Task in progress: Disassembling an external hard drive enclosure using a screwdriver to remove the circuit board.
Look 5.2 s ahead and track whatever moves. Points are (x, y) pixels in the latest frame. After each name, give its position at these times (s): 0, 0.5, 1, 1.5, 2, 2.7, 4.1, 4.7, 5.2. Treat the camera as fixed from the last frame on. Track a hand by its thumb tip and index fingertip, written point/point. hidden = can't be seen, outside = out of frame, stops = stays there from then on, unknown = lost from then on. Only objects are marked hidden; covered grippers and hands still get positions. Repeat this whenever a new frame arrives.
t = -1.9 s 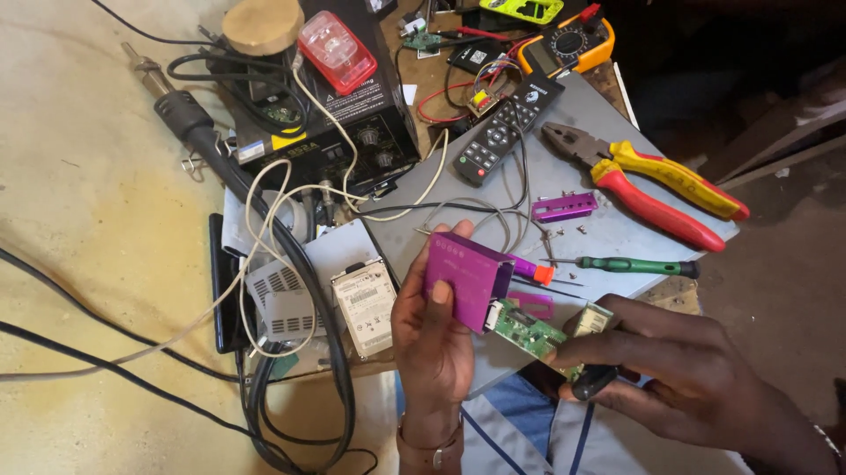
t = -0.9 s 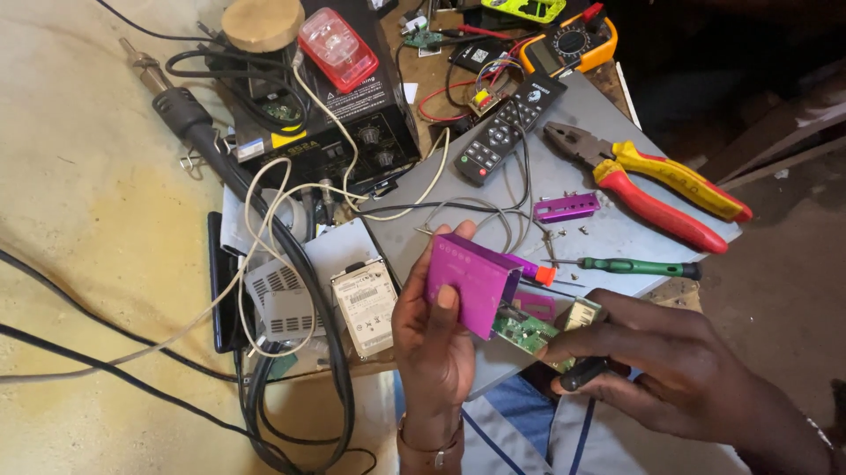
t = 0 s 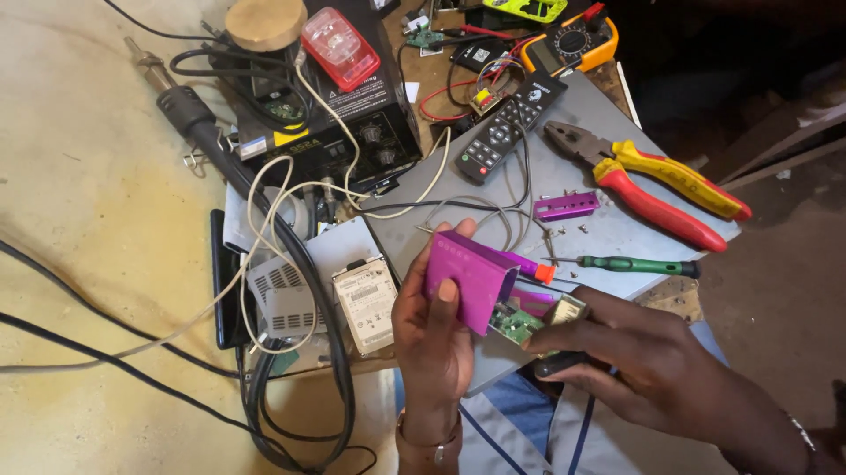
purple metal enclosure: (469, 281) (468, 284) (462, 287) (466, 286) (465, 287) (472, 298) (471, 281) (448, 271) (442, 269)
green circuit board: (531, 325) (536, 334) (534, 331) (530, 325) (513, 333) (504, 334) (507, 298) (465, 278) (456, 275)
black screwdriver: (562, 363) (570, 366) (562, 364) (546, 358) (566, 332) (554, 328) hidden hidden hidden
left hand: (447, 287)/(441, 233) (444, 291)/(437, 236) (440, 298)/(430, 240) (445, 296)/(436, 239) (448, 293)/(441, 241) (453, 300)/(453, 246) (496, 319)/(450, 240) (455, 299)/(435, 240) (445, 294)/(433, 236)
right hand: (555, 373)/(533, 345) (539, 387)/(537, 289) (524, 348)/(526, 342) (508, 340)/(515, 335) (536, 340)/(541, 338) (508, 340)/(522, 340) (541, 319)/(515, 256) (584, 219)/(578, 178) (563, 222)/(565, 192)

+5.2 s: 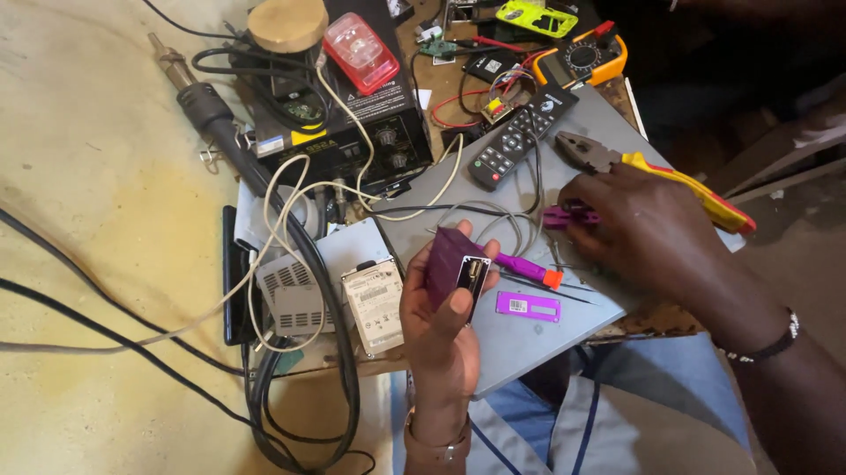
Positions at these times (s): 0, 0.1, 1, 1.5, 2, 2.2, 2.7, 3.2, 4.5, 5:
purple metal enclosure: (457, 270) (453, 270) (435, 274) (461, 278) (475, 287) (470, 284) (464, 283) (462, 276) (465, 276) (469, 272)
green circuit board: (472, 277) (465, 277) (426, 289) (472, 288) (490, 299) (489, 301) hidden hidden hidden hidden
purple end plate with port holes: (567, 215) (565, 217) (586, 217) (546, 283) (520, 290) (508, 294) (489, 297) (490, 293) (487, 301) (495, 304)
black screwdriver: hidden hidden (637, 198) (600, 257) (578, 275) (562, 279) (550, 304) (551, 303) (706, 267) (580, 337)
left hand: (463, 295)/(447, 239) (459, 287)/(445, 239) (400, 289)/(458, 254) (458, 293)/(450, 254) (479, 315)/(461, 258) (484, 319)/(462, 260) (491, 322)/(463, 267) (491, 322)/(443, 228) (488, 309)/(451, 230) (494, 317)/(463, 230)
right hand: (573, 230)/(576, 201) (573, 230)/(575, 201) (589, 223)/(590, 199) (549, 278)/(558, 268) (536, 290)/(535, 274) (520, 293)/(522, 278) (500, 295)/(512, 287) (499, 288)/(512, 291) (676, 290)/(665, 294) (537, 336)/(526, 312)

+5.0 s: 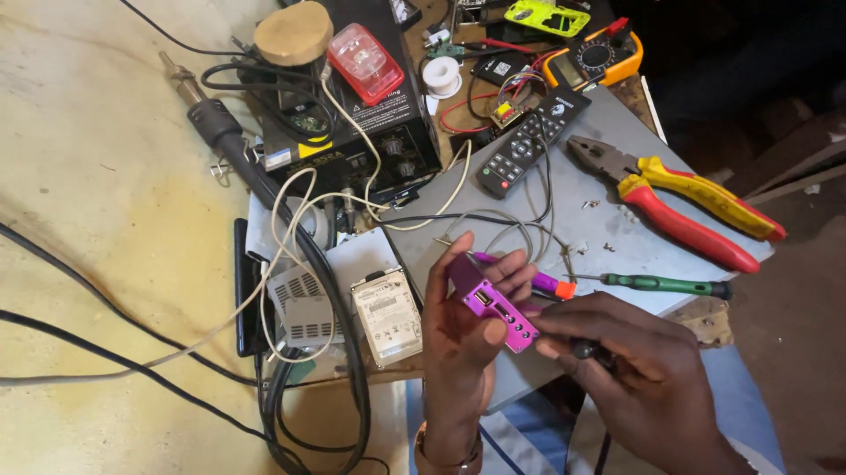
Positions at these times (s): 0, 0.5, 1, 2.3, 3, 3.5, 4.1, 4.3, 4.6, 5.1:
black screwdriver: (590, 350) (593, 350) (590, 356) (586, 352) (577, 350) (802, 245) hidden hidden hidden hidden
left hand: (498, 330)/(468, 238) (498, 341)/(472, 239) (501, 335)/(474, 243) (509, 344)/(471, 238) (510, 340)/(472, 241) (489, 338)/(462, 244) (489, 334)/(465, 243) stops
right hand: (544, 348)/(532, 323) (540, 348)/(542, 329) (551, 347)/(545, 327) (537, 334)/(535, 315) (540, 330)/(537, 314) (738, 233)/(730, 209) (638, 256)/(625, 241) (629, 253)/(622, 240) (616, 251)/(621, 247) (629, 246)/(615, 235)

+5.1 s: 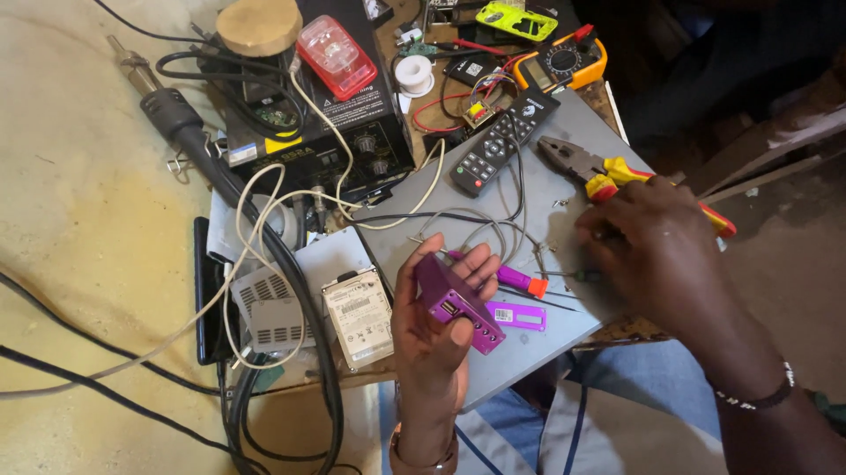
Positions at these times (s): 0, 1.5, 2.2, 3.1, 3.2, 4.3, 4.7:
purple metal enclosure: (447, 288) (453, 299) (449, 305) (458, 306) (457, 306) (450, 310) (451, 310)
purple end plate with port holes: (468, 322) (495, 332) (490, 342) (488, 332) (488, 332) (451, 304) (457, 304)
black screwdriver: hidden (497, 375) (497, 311) (513, 287) (510, 290) (714, 165) (544, 220)
left hand: (467, 327)/(438, 241) (483, 333)/(431, 238) (473, 333)/(439, 241) (476, 321)/(471, 268) (475, 319)/(471, 268) (442, 299)/(443, 264) (451, 299)/(442, 263)
right hand: (596, 244)/(582, 234) (499, 304)/(469, 301) (471, 310)/(463, 303) (464, 292)/(465, 294) (463, 292)/(462, 292) (687, 174)/(676, 141) (547, 236)/(540, 204)

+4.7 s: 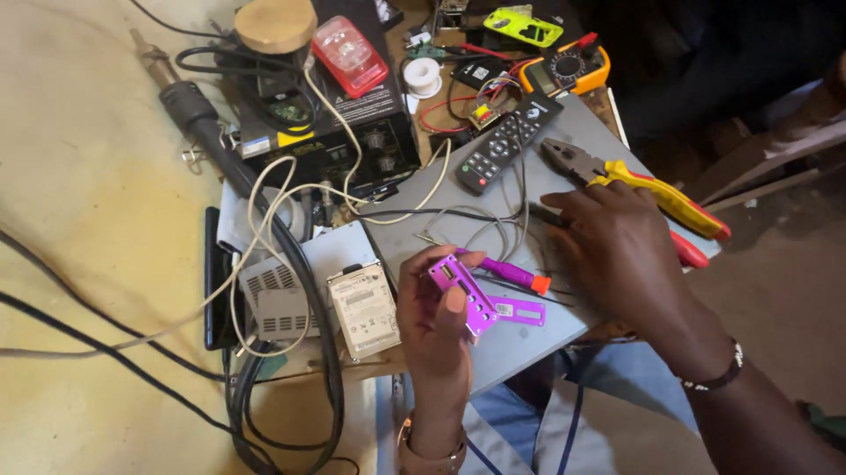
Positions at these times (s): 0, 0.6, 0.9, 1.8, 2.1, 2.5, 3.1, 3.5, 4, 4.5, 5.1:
purple metal enclosure: (456, 300) (462, 297) (461, 296) (462, 294) (465, 292) (455, 285) (468, 363) (469, 354) (467, 349) (472, 356) (471, 358)
purple end plate with port holes: (463, 294) (468, 293) (466, 292) (467, 290) (470, 289) (484, 288) (510, 276) (470, 284) (457, 279) (471, 277) (468, 278)
small white plastic button strip: hidden hidden hidden (566, 243) (536, 277) hidden hidden hidden (514, 298) (501, 276) (479, 281)
left hand: (457, 289)/(448, 256) (461, 289)/(449, 255) (459, 291)/(448, 255) (456, 288)/(449, 252) (461, 286)/(451, 251) (481, 298)/(451, 260) (464, 301)/(462, 258) (455, 294)/(460, 297) (442, 292)/(451, 291) (459, 294)/(460, 302) (458, 293)/(461, 305)
right hand: (550, 233)/(544, 203) (607, 232)/(604, 216) (608, 232)/(615, 224) (575, 258)/(579, 244) (557, 272)/(520, 266) (507, 298)/(505, 289) (539, 291)/(519, 306) (519, 292)/(502, 295) (528, 300)/(522, 288) (518, 286)/(515, 268) (515, 281)/(499, 262)

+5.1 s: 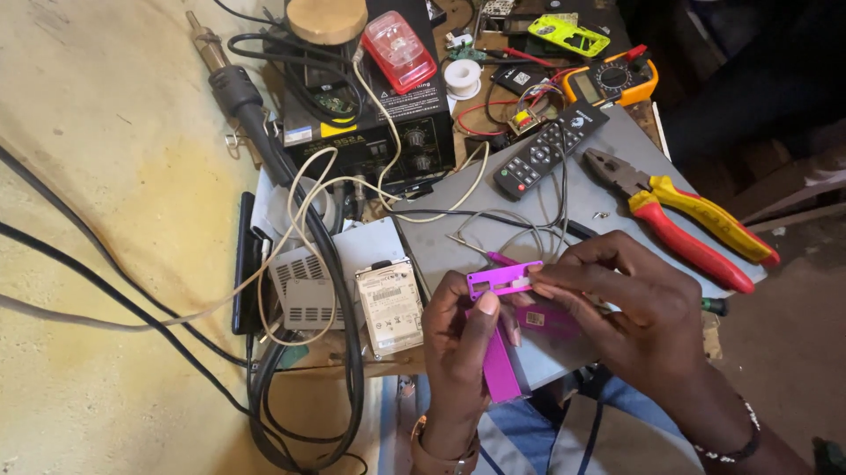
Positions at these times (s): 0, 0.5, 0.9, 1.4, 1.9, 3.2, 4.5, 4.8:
purple metal enclosure: (502, 362) (502, 362) (502, 362) (480, 318) (482, 325) (510, 292) (518, 303) (518, 305)
purple end plate with port holes: (505, 280) (507, 281) (508, 282) (533, 278) (547, 266) (555, 276) (537, 287) (538, 284)
small white plastic button strip: (517, 284) (517, 284) (515, 289) (540, 298) (545, 283) hidden hidden hidden
left hand: (494, 295)/(494, 307) (493, 297)/(493, 305) (495, 297)/(502, 300) (419, 313)/(434, 254) (429, 288)/(448, 243) (481, 301)/(468, 239) (560, 323)/(507, 244) (559, 319)/(519, 248)
right hand: (554, 287)/(540, 266) (543, 291)/(542, 249) (531, 288)/(526, 259) (550, 301)/(556, 304) (559, 283)/(568, 290) (575, 306)/(550, 253) (545, 336)/(533, 273) (553, 331)/(534, 277)

